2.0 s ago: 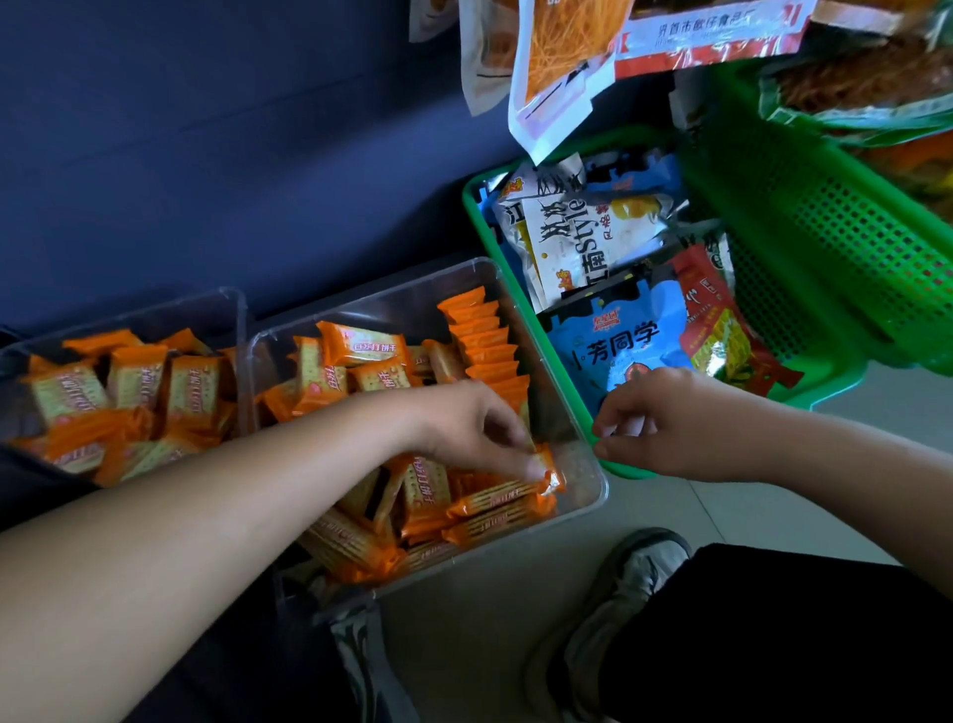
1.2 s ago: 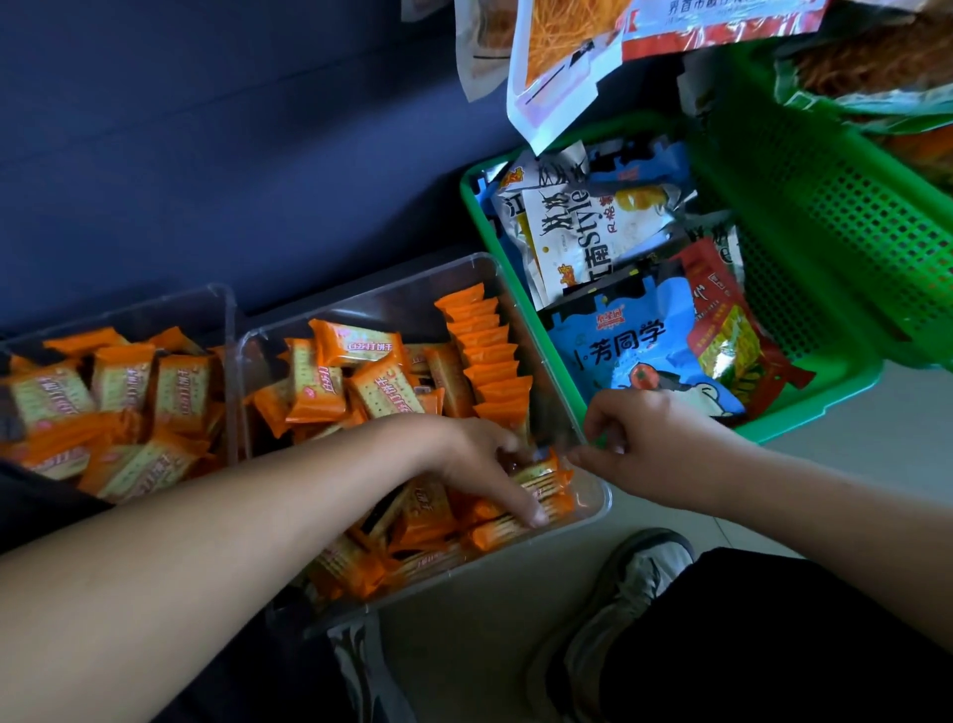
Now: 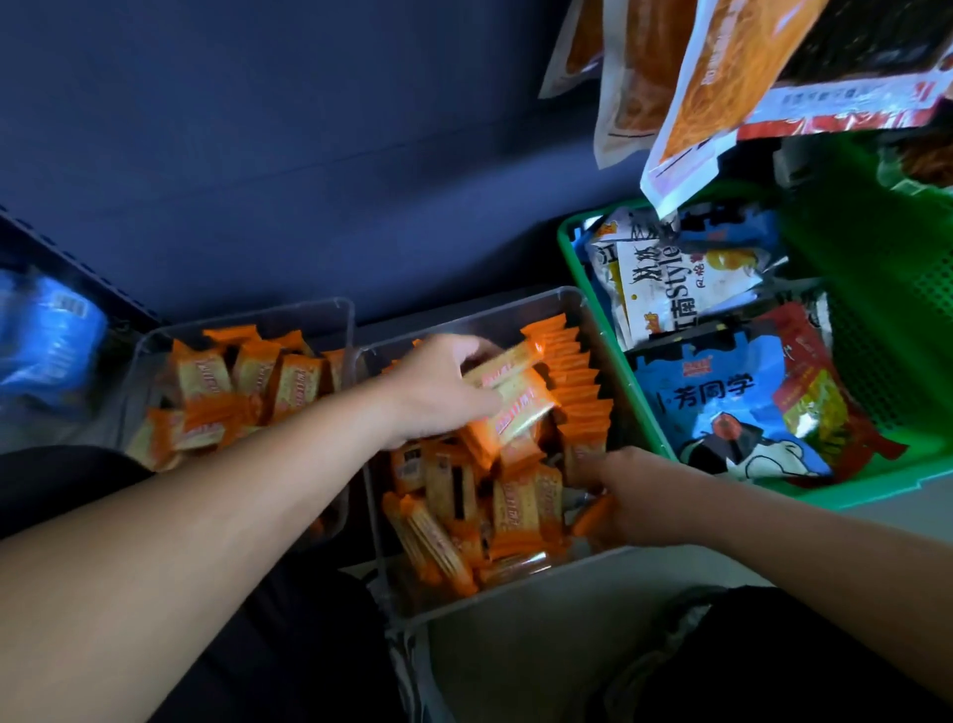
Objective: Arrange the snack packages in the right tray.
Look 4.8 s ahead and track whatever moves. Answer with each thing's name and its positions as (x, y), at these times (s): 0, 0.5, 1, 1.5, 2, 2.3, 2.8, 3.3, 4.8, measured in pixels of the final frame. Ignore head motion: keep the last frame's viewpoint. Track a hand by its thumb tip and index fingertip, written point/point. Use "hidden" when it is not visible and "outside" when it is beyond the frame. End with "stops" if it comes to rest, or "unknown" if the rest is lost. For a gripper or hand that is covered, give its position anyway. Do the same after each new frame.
bunch of orange cracker packets: (508, 402) (540, 450) hidden hidden hidden hidden hidden hidden hidden
orange cracker packet: (584, 455) (605, 474) (650, 433) (637, 397) (620, 387) (641, 401) (690, 401) (636, 424) (621, 459)
orange cracker packet: hidden hidden (569, 439) (575, 368) (567, 364) (619, 421) (681, 417) (634, 451) (623, 476)
orange cracker packet: hidden hidden hidden hidden hidden hidden (592, 490) (547, 483) (607, 502)
left hand: (497, 405)/(508, 383) (517, 403)/(536, 381) (576, 456)/(572, 401) (570, 387)/(580, 343) (564, 396)/(562, 351) (600, 441)/(610, 381) (633, 500)/(623, 486) (558, 477)/(563, 458) (603, 501)/(607, 494)
right hand: (578, 531)/(552, 494) (595, 455)/(614, 462) (680, 405)/(685, 425) (654, 347)/(658, 376) (640, 335)/(634, 363) (641, 339)/(637, 373) (673, 408)/(691, 373) (627, 454)/(630, 405) (666, 443)/(669, 423)

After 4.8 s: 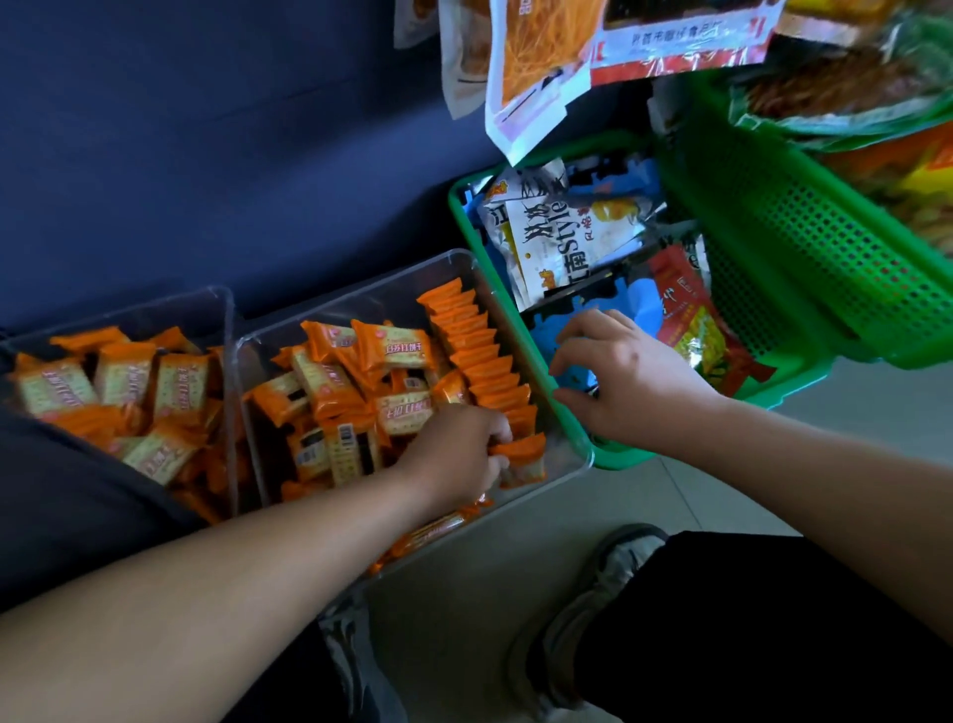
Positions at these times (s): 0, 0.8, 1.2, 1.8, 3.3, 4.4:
orange cracker packet: (392, 347) (392, 347) (392, 347) (456, 400) (464, 342) (462, 321)
left hand: (508, 458)/(511, 451) (466, 420)/(458, 374) (445, 440)/(426, 406) (442, 401)/(432, 369) (365, 327)/(361, 309) (388, 388)/(358, 382)
right hand: (556, 393)/(557, 373) (530, 458)/(524, 416) (536, 452)/(512, 400) (491, 422)/(476, 361) (432, 301)/(429, 293) (433, 276)/(438, 259)

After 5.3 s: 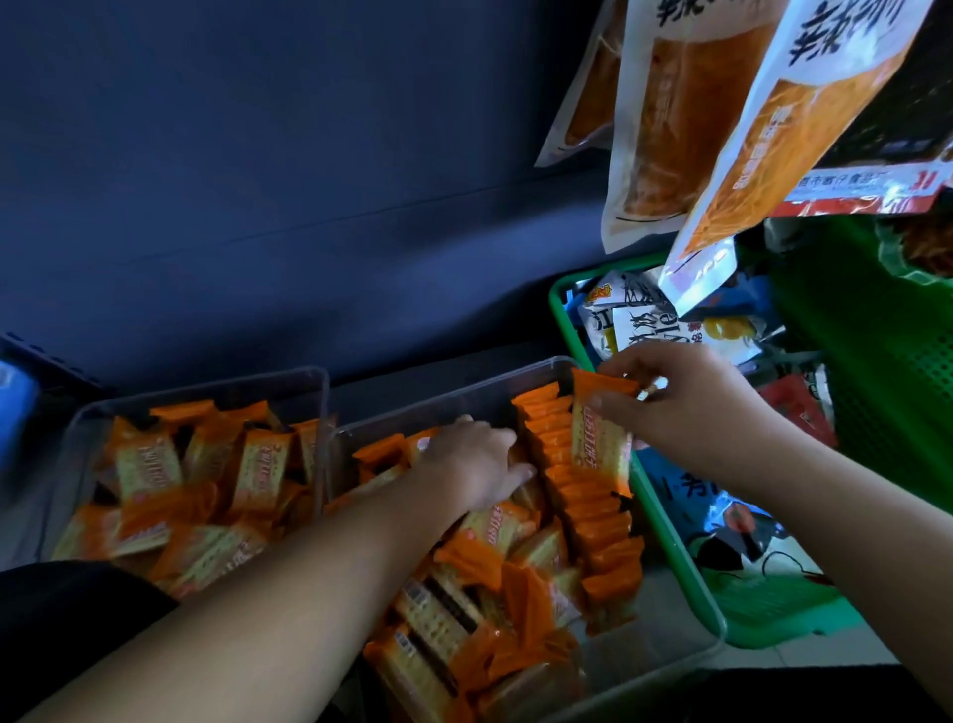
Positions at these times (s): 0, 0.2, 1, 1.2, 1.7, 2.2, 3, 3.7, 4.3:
orange cracker packet: (602, 432) (593, 432) (592, 446) (588, 438) (572, 433) (570, 434) (561, 439) (579, 423) (603, 421)
orange cracker packet: hidden hidden (511, 552) (495, 483) (529, 439) (513, 431) (497, 444) (525, 432) (578, 426)
orange cracker packet: hidden hidden hidden hidden (509, 440) (500, 411) (487, 424) (489, 390) (474, 382)
left hand: (533, 466)/(503, 449) (535, 491)/(505, 456) (518, 565)/(485, 534) (503, 494)/(463, 485) (559, 457)/(539, 392) (527, 416)/(524, 397) (542, 449)/(500, 403) (523, 424)/(512, 386) (491, 415)/(475, 369)
right hand: (590, 393)/(595, 383) (580, 395)/(585, 383) (582, 405)/(589, 396) (583, 406)/(596, 394) (570, 394)/(580, 399) (572, 388)/(572, 387) (571, 407)/(556, 389) (589, 388)/(567, 378) (592, 400)/(594, 379)

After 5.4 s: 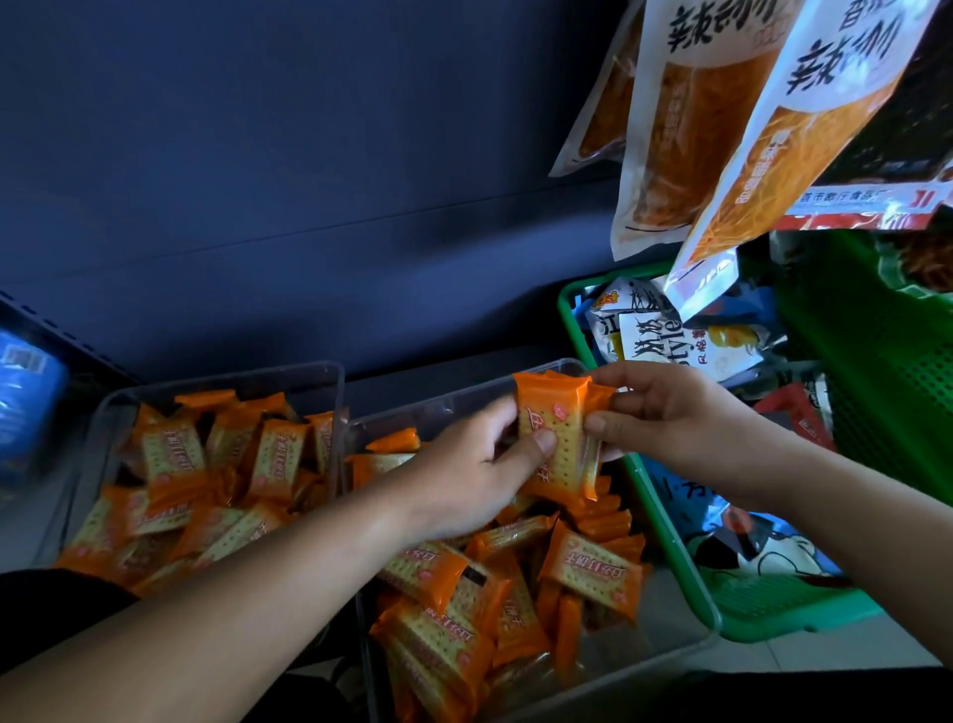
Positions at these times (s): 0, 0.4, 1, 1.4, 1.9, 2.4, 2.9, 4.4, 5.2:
orange cracker packet: (591, 437) (590, 432) (629, 423) (624, 416) (577, 408) (544, 388) (563, 385) (501, 413) hidden
orange cracker packet: (573, 440) (581, 439) (622, 432) (617, 424) (569, 419) (536, 399) (555, 396) (507, 425) hidden
orange cracker packet: (551, 437) (571, 443) (615, 440) (610, 432) (561, 430) (529, 409) (548, 408) (513, 441) hidden
orange cracker packet: hidden hidden hidden (503, 516) (482, 517) (498, 477) (507, 486) hidden hidden
orange cracker packet: (380, 471) (380, 471) (380, 471) (380, 471) (349, 444) (350, 438) (350, 438) (447, 454) (470, 431)
orange cracker packet: hidden hidden hidden hidden hidden hidden hidden (444, 475) (473, 476)
left hand: (557, 427)/(567, 402) (576, 429)/(586, 395) (546, 537)/(510, 488) (531, 512)/(513, 480) (481, 533)/(482, 487) (479, 509)/(499, 451) (503, 502)/(499, 462) (442, 458)/(442, 403) (468, 452)/(462, 405)
right hand: (589, 424)/(571, 390) (569, 436)/(571, 397) (607, 428)/(624, 394) (605, 423)/(618, 385) (556, 424)/(570, 376) (525, 409)/(539, 361) (550, 405)/(557, 358) (516, 450)/(507, 392) (487, 475)/(473, 428)

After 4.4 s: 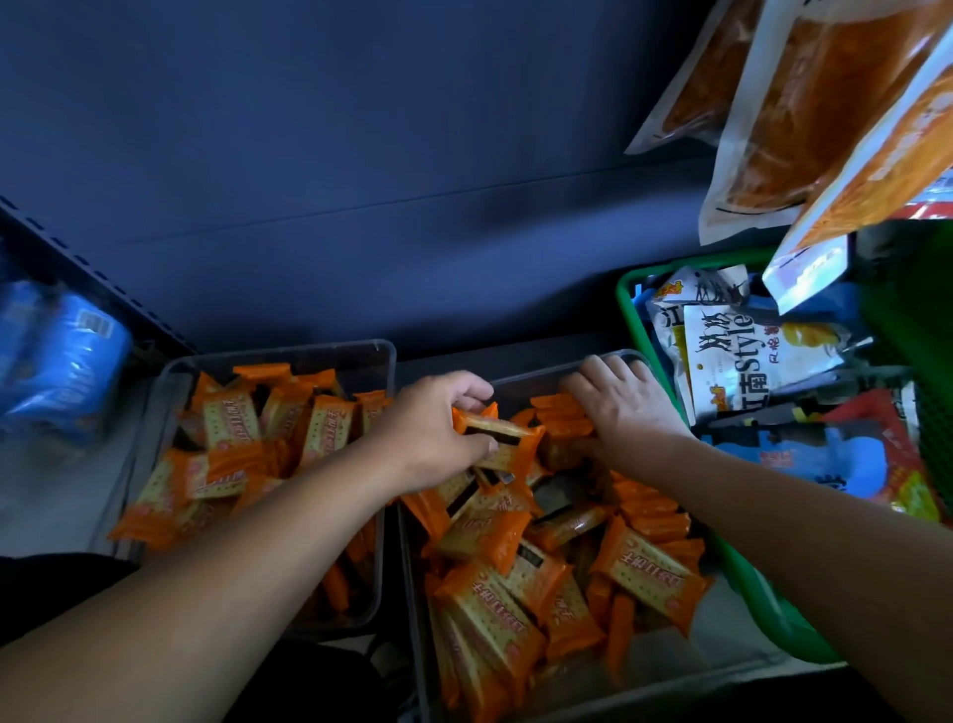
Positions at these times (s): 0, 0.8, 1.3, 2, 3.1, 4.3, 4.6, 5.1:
orange cracker packet: (497, 441) (530, 419) (684, 405) (619, 412) (708, 428) (576, 438) hidden hidden
orange cracker packet: (499, 462) (539, 467) (549, 448) (595, 409) (707, 434) (575, 456) hidden hidden
orange cracker packet: hidden hidden hidden hidden hidden (508, 438) (545, 451) (586, 476)
left hand: (498, 445)/(498, 389) (536, 441)/(531, 392) (543, 434)/(550, 394) (593, 442)/(610, 365) (581, 559)/(579, 524) (518, 442)/(504, 433) (540, 459)/(530, 452) (575, 480)/(551, 482)
right hand: (569, 442)/(561, 382) (553, 467)/(538, 416) (683, 414)/(710, 403) (646, 399)/(631, 403) (708, 444)/(715, 417) (572, 461)/(565, 430) (606, 461)/(586, 422) (651, 459)/(653, 449)

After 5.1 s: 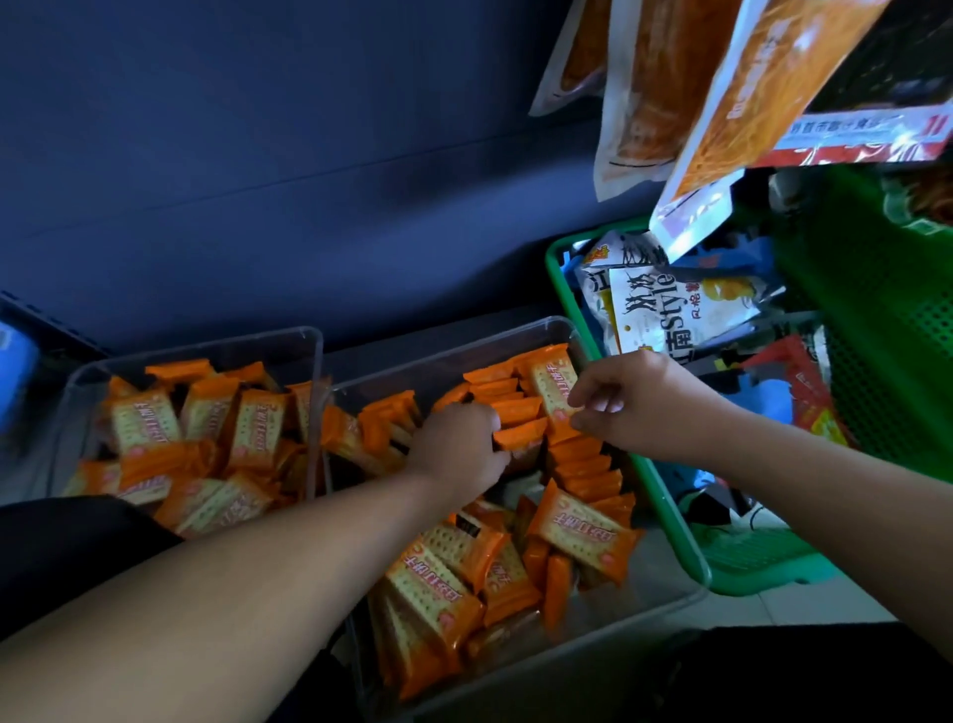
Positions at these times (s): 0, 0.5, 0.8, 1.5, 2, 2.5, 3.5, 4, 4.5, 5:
orange cracker packet: (585, 529) (585, 529) (585, 529) (514, 466) (469, 410) (457, 400) (582, 424) (631, 460) (631, 457) (585, 435)
orange cracker packet: (554, 386) (554, 386) (554, 386) (561, 400) (532, 385) (523, 389) (640, 396) (671, 444) (673, 441) (630, 417)
orange cracker packet: hidden hidden hidden (546, 527) (546, 527) (546, 527) (546, 527) (546, 527) (539, 543) (482, 530)
left hand: (512, 449)/(487, 454) (517, 444)/(508, 412) (522, 439)/(510, 403) (516, 482)/(503, 445) (468, 444)/(462, 404) (466, 430)/(455, 391) (580, 433)/(587, 401) (595, 542)/(547, 477) (564, 547)/(525, 490) (484, 553)/(509, 481)
right hand: (575, 420)/(576, 410) (581, 453)/(585, 441) (596, 477)/(596, 468) (554, 393)/(573, 375) (545, 411)/(540, 369) (525, 414)/(532, 363) (611, 418)/(607, 378) (650, 441)/(650, 404) (653, 444)/(652, 393) (605, 419)/(605, 369)

